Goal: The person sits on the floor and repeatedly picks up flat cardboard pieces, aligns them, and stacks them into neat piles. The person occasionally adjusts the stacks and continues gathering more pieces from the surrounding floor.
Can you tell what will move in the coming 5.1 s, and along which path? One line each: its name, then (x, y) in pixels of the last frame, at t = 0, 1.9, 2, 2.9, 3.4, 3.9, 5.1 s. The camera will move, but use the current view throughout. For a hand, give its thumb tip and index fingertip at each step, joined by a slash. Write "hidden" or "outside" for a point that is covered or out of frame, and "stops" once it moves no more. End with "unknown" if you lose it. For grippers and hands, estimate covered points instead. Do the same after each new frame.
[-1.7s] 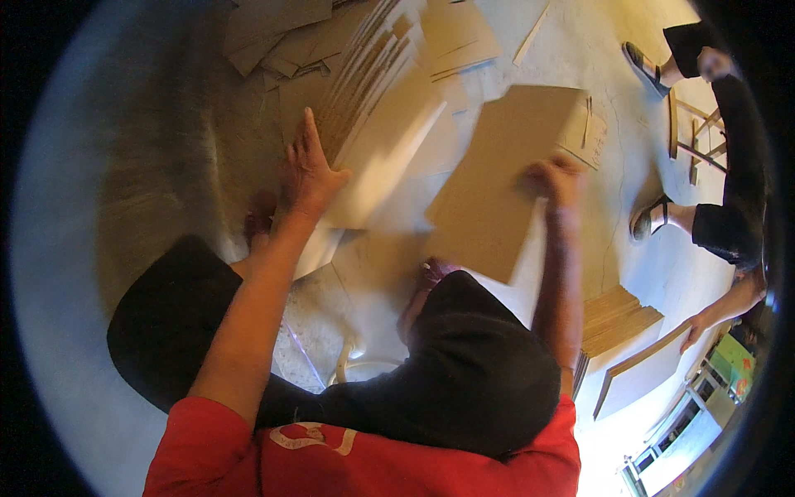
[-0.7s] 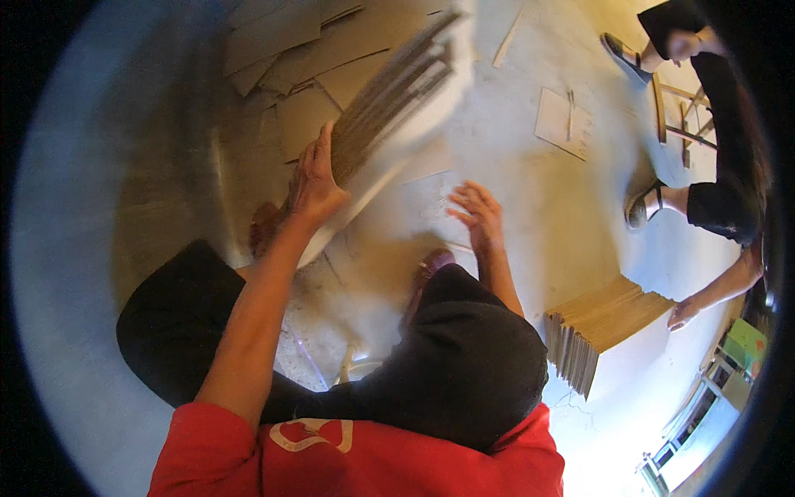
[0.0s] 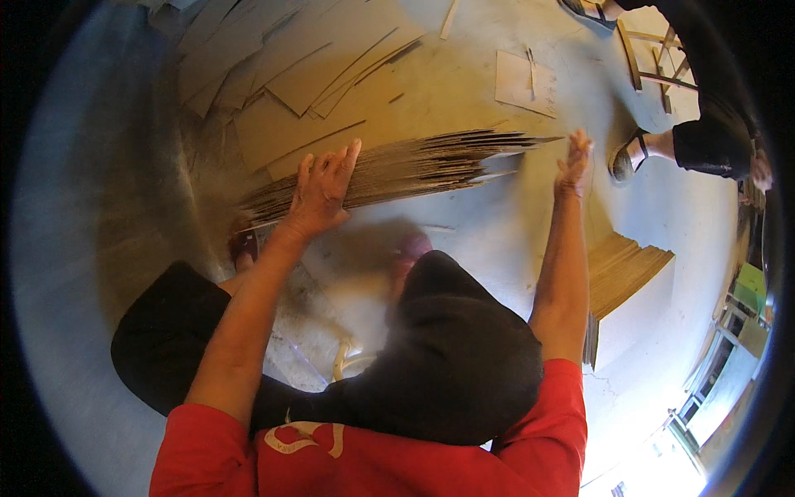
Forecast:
thick stack of cardboard sheets: (385, 171) (367, 192) (368, 193) (494, 75) (559, 164) (562, 174) (540, 188)
left hand: (340, 209)/(355, 143) (377, 189)/(388, 159) (378, 187)/(386, 159) (430, 188)/(432, 122) (483, 209)/(494, 108) (493, 225)/(496, 115) (502, 181)/(537, 142)
right hand: (582, 140)/(569, 129) (408, 197)/(394, 152) (410, 197)/(395, 154) (517, 216)/(542, 162) (532, 228)/(561, 196) (598, 283)/(701, 192) (552, 254)/(616, 214)

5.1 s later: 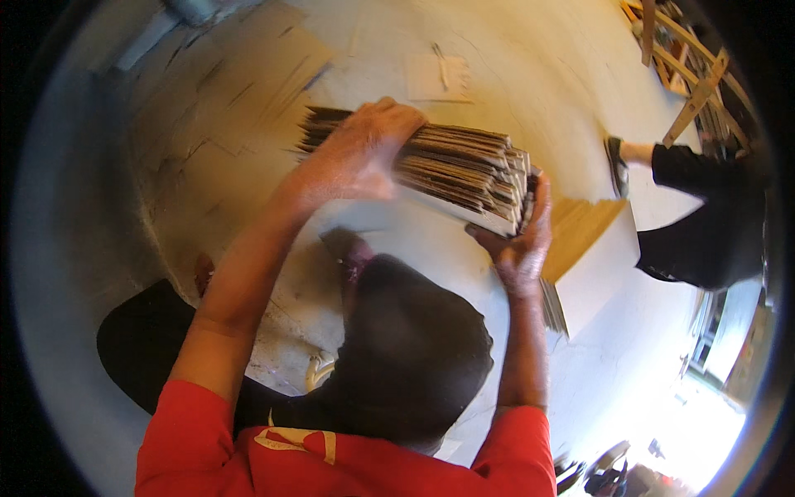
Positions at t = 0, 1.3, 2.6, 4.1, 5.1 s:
thick stack of cardboard sheets: (435, 168) (412, 195) (413, 128) (382, 192) (381, 193)
left hand: (398, 172)/(422, 127) (424, 210)/(437, 202) (355, 181)/(358, 123) (387, 194)/(406, 163) (328, 189)/(336, 154)
right hand: (465, 228)/(526, 172) (441, 261)/(465, 213) (432, 218)/(460, 175) (420, 268)/(427, 257) (442, 221)/(440, 175)

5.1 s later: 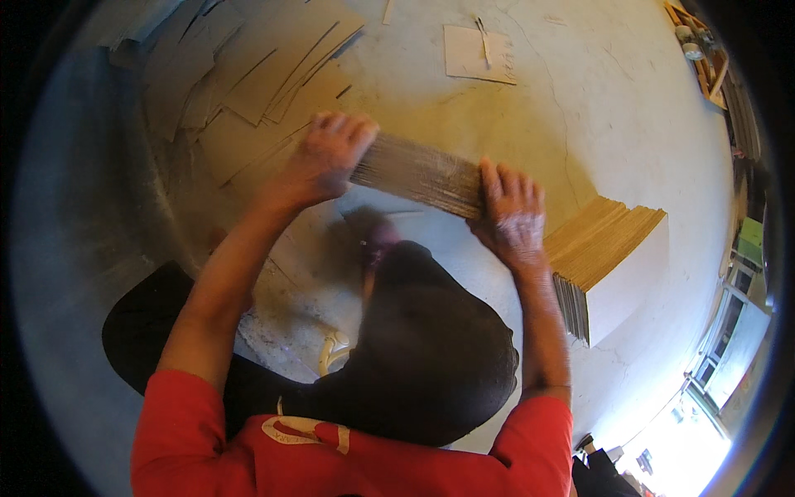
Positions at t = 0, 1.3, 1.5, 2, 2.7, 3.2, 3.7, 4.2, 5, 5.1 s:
thick stack of cardboard sheets: (420, 176) (654, 288) (649, 291) (647, 281) (641, 282) (649, 309) hidden hidden hidden hidden
thin bundle of cardboard sheets: hidden hidden hidden hidden hidden (327, 219) (313, 233) (309, 238) (318, 235) (313, 240)
left hand: (360, 167)/(372, 129) (307, 257)/(316, 225) (297, 269)/(308, 236) (294, 272)/(303, 243) (312, 263)/(309, 238) (293, 241)/(286, 252) (308, 214)/(308, 191) (326, 212)/(338, 198) (300, 242)/(291, 248) (286, 239)/(276, 248)
right hand: (483, 213)/(486, 163) (646, 351)/(643, 336) (640, 342)/(637, 328) (635, 324)/(633, 311) (638, 321)/(632, 315) (574, 287)/(583, 266) (400, 285)/(402, 275) (401, 295)/(402, 287) (426, 322)/(434, 309) (422, 319)/(428, 304)

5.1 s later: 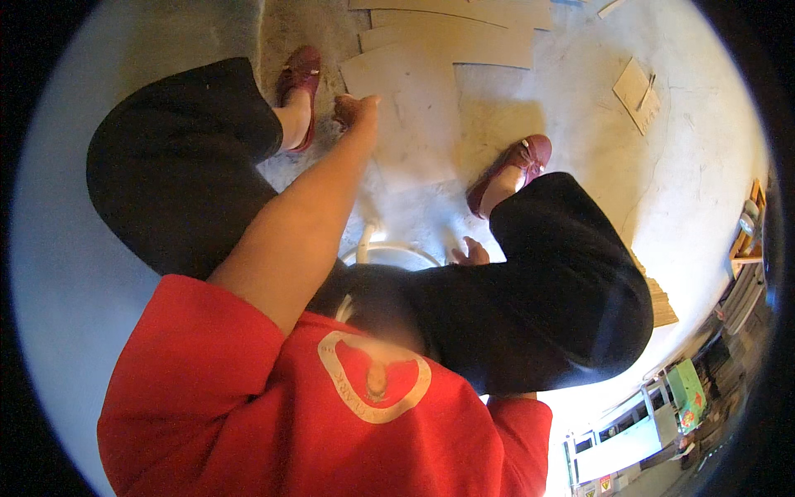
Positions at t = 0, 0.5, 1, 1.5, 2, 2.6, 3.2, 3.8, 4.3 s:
thin bundle of cardboard sheets: (404, 118) (409, 109) (410, 120) (421, 88) (415, 127) (495, 63) (470, 55) (472, 21) (504, 20)
left hand: (378, 100)/(358, 102) (375, 94)/(353, 79) (385, 93)/(362, 89) (392, 61)/(374, 23) (384, 96)/(367, 98) (374, 56)/(356, 52) (397, 3)/outside outside outside
right hand: (455, 250)/(466, 239) (490, 216)/(494, 210) (599, 161)/(595, 156) (640, 155)/(639, 144) (457, 124)/(473, 114) (513, 86)/(519, 85) (490, 72)/(497, 76) (479, 34)/(486, 35) (518, 29)/(525, 33)

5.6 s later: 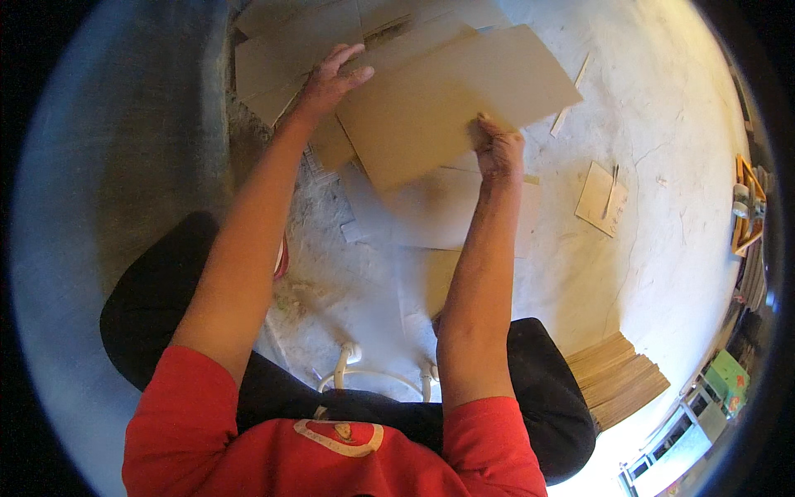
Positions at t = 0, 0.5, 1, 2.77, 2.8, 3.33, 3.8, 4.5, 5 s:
thin bundle of cardboard sheets: (453, 106) (437, 194) (451, 178) (424, 104) (423, 104) (424, 94) (414, 91) (451, 173) (446, 148)
left hand: (367, 70)/(356, 48) (345, 195)/(334, 201) (386, 195)/(387, 194) (305, 86)/(300, 43) (305, 84)/(300, 40) (298, 50)/(302, 23) (314, 32)/(313, 15) (345, 62)/(316, 40) outside
right hand: (493, 120)/(497, 121) (470, 227)/(468, 231) (468, 201)/(467, 204) (440, 129)/(442, 132) (440, 127)/(441, 131) (437, 116)/(443, 112) (425, 113)/(426, 107) (474, 228)/(475, 220) (472, 208)/(472, 201)

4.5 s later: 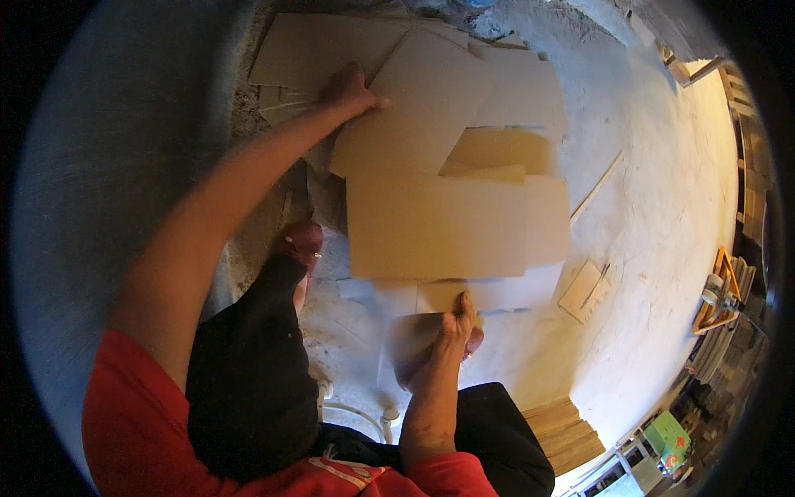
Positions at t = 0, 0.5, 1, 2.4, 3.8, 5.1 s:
thin bundle of cardboard sheets: (453, 236) (455, 212) (464, 216) (548, 256) (486, 319) (479, 336)
left hand: (381, 102)/(353, 62) (402, 24)/(408, 10) (435, 191)/(460, 147) (548, 245)/(545, 153) (444, 324)/(503, 300) (439, 328)/(489, 310)
right hand: (464, 295)/(466, 287) (467, 278)/(467, 268) (466, 280)/(473, 268) (591, 287)/(589, 256) (541, 332)/(543, 325) (505, 331)/(536, 309)

